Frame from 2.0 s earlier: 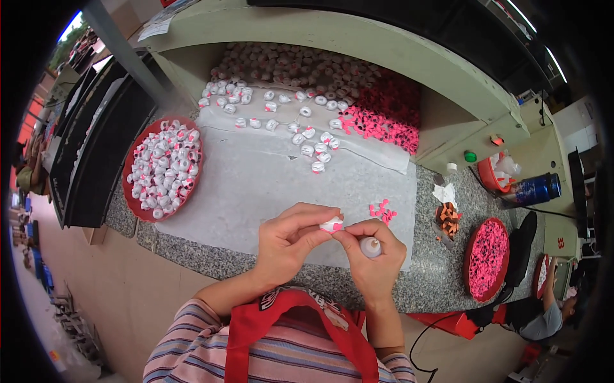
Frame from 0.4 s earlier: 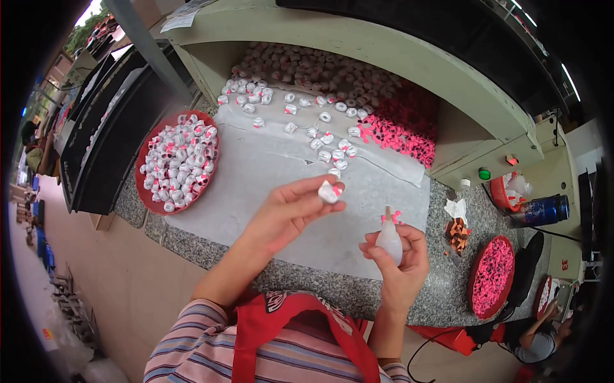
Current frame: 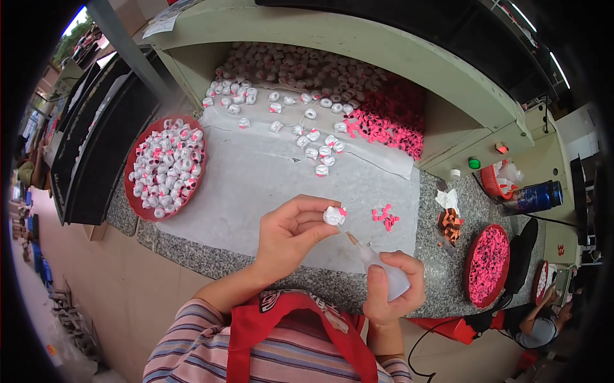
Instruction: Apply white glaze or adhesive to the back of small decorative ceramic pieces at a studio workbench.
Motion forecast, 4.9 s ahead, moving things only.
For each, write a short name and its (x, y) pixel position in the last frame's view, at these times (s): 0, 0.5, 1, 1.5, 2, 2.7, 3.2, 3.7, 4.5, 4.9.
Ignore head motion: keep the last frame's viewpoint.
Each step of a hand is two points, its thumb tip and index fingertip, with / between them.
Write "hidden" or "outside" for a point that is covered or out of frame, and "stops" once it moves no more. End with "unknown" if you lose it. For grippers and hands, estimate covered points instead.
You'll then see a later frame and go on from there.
translucent glue bottle: (386, 276) (381, 274) (388, 275) (386, 276) (397, 221) (370, 218) (376, 243) (372, 242) (366, 238) (338, 222)
white ceramic piece with pink bow: (334, 215) (334, 218) (337, 222) (335, 219) (337, 217) (327, 213) (325, 216) (329, 224) (324, 222) (259, 215)
small pink and black decoration: hidden hidden hidden hidden hidden hidden (339, 228) (335, 226) (331, 224) (288, 212)
left hand: (330, 228)/(332, 204) (328, 230)/(330, 207) (328, 231)/(329, 209) (325, 230)/(329, 209) (327, 231)/(331, 204) (323, 226)/(325, 201) (322, 229)/(326, 205) (323, 237)/(333, 215) (320, 226)/(327, 210) (270, 211)/(274, 195)
right hand: (372, 269)/(384, 257) (367, 263)/(376, 253) (374, 263)/(382, 256) (375, 264)/(381, 258) (387, 218)/(392, 215) (360, 220)/(367, 212) (347, 232)/(350, 226) (339, 235)/(349, 233) (333, 229)/(344, 227) (311, 216)/(320, 216)

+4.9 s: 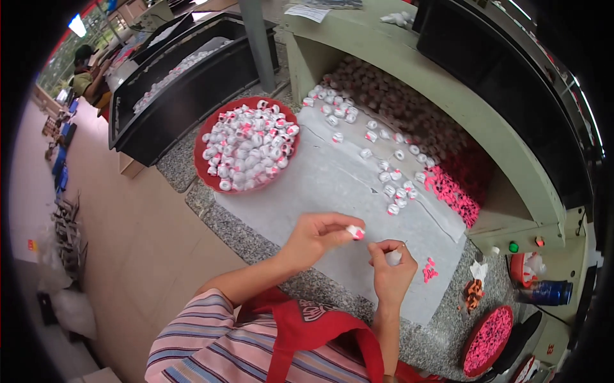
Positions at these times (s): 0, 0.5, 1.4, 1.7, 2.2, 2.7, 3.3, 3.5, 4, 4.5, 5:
translucent glue bottle: (393, 258) (411, 269) (424, 316) (422, 313) (423, 313) (426, 315) (438, 295) (454, 284) (448, 272) (415, 286) (420, 287)
white ceramic piece with pink bow: (332, 120) (332, 120) (399, 253) (397, 255) (394, 253) (397, 256) (398, 257) (398, 258) (392, 254) (394, 270) (397, 266)
left hand: (343, 228)/(351, 215) (275, 125)/(280, 111) (392, 264)/(397, 238) (391, 264)/(397, 243) (387, 263)/(396, 241) (387, 266)/(394, 244) (388, 267)/(397, 245) (388, 268)/(398, 248) (384, 264)/(392, 244) (379, 273)/(401, 262) (387, 269)/(399, 259)
right hand: (373, 244)/(380, 247) (390, 254)/(396, 257) (415, 308)/(428, 297) (412, 301)/(428, 294) (414, 301)/(423, 295) (416, 303)/(427, 297) (436, 289)/(440, 283) (447, 274)/(448, 271) (433, 262)/(435, 257) (393, 284)/(415, 250) (395, 275)/(417, 260)

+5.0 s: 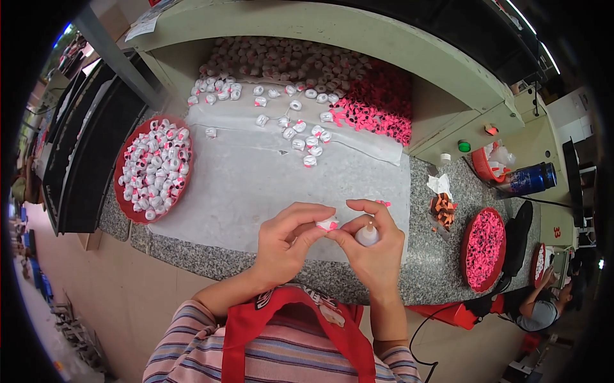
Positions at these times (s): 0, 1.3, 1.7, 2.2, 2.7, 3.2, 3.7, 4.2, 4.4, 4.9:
translucent glue bottle: (366, 235) (369, 227) (390, 241) (377, 266) (372, 267) (381, 267) (386, 255) (380, 205) (394, 206) (363, 238)
white ceramic piece with pink bow: (211, 132) (225, 129) (326, 207) (321, 214) (318, 214) (321, 215) (325, 213) (329, 215) (323, 211) (328, 224)
left hand: (320, 230)/(327, 215) (230, 138)/(232, 126) (323, 219)/(329, 188) (322, 225)/(325, 197) (316, 225)/(322, 200) (319, 229)/(321, 198) (322, 227)/(325, 196) (327, 227)/(330, 199) (323, 225)/(325, 197) (321, 233)/(334, 211)
right hand: (332, 232)/(350, 207) (343, 223)/(357, 204) (375, 244)/(391, 222) (365, 257)/(373, 245) (357, 258)/(366, 249) (367, 256)/(374, 248) (376, 247)/(382, 237) (375, 208)/(384, 202) (376, 202)/(377, 198) (336, 241)/(349, 211)

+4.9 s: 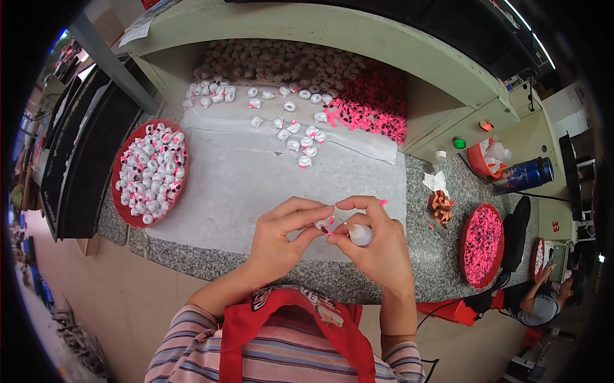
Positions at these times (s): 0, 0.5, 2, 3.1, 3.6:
translucent glue bottle: (360, 235) (365, 237) (362, 235) (387, 249) (360, 267)
white ceramic piece with pink bow: (324, 222) (325, 224) (296, 211) (342, 225) (331, 238)
crumpled white tissue: (436, 181) (436, 181) (436, 181) (352, 234) (335, 240)
small pink and black decoration: (325, 230) (330, 226) (300, 212) hidden hidden
left hand: (318, 231)/(330, 209) (319, 234)/(329, 210) (291, 221)/(295, 198) (336, 231)/(342, 214) (324, 242)/(334, 228)
right hand: (333, 238)/(345, 209) (331, 234)/(354, 212) (329, 230)/(337, 211) (368, 231)/(370, 222) (346, 256)/(348, 246)

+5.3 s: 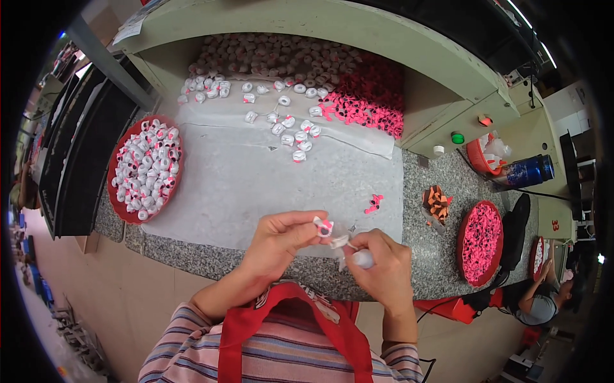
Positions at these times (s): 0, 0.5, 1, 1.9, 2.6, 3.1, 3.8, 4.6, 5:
translucent glue bottle: (362, 259) (424, 234) (461, 229) (387, 231) (398, 236) (450, 215) (442, 236) (374, 269) (371, 267)
white ceramic piece with pink bow: (323, 227) (333, 226) (331, 220) (341, 227) (342, 219) (196, 165) hidden hidden hidden
white ceramic piece with pink bow: (251, 117) (251, 117) (251, 117) (251, 117) (251, 117) (251, 117) (253, 121) (322, 208) (321, 209)
crumpled white tissue: (340, 245) (394, 222) (417, 201) (417, 201) (368, 212) (427, 197) (444, 192) stops
small pink and black decoration: (324, 231) (337, 229) (334, 224) (341, 224) (346, 221) hidden hidden hidden hidden
left hand: (314, 231)/(324, 220) (324, 231)/(333, 208) (321, 223)/(331, 206) (326, 221)/(340, 217) (335, 223)/(344, 210) (204, 175)/(201, 161) (257, 124)/(256, 115) (317, 223)/(320, 190) (315, 222)/(319, 188)
right hand: (352, 248)/(359, 241) (411, 218)/(415, 212) (450, 212)/(460, 206) (360, 223)/(359, 214) (372, 221)/(377, 216) (433, 198)/(438, 195) (432, 226)/(449, 214) (357, 262)/(375, 246) (355, 259)/(372, 244)

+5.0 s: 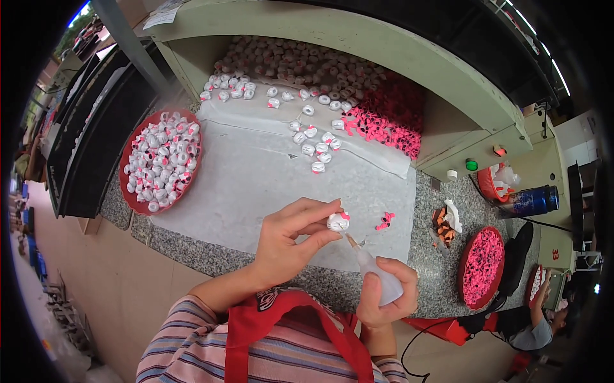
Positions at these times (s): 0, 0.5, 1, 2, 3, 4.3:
translucent glue bottle: (381, 282) (381, 282) (384, 285) (415, 253) (381, 260) (379, 254)
left hand: (331, 234)/(338, 202) (333, 236)/(341, 205) (329, 235)/(339, 204) (327, 233)/(334, 202) (335, 237)/(345, 214) (338, 239)/(346, 221)
right hand: (366, 273)/(384, 260) (368, 272)/(382, 259) (369, 274)/(384, 263) (403, 256)/(407, 247) (352, 244)/(358, 240) (349, 242)/(356, 233)

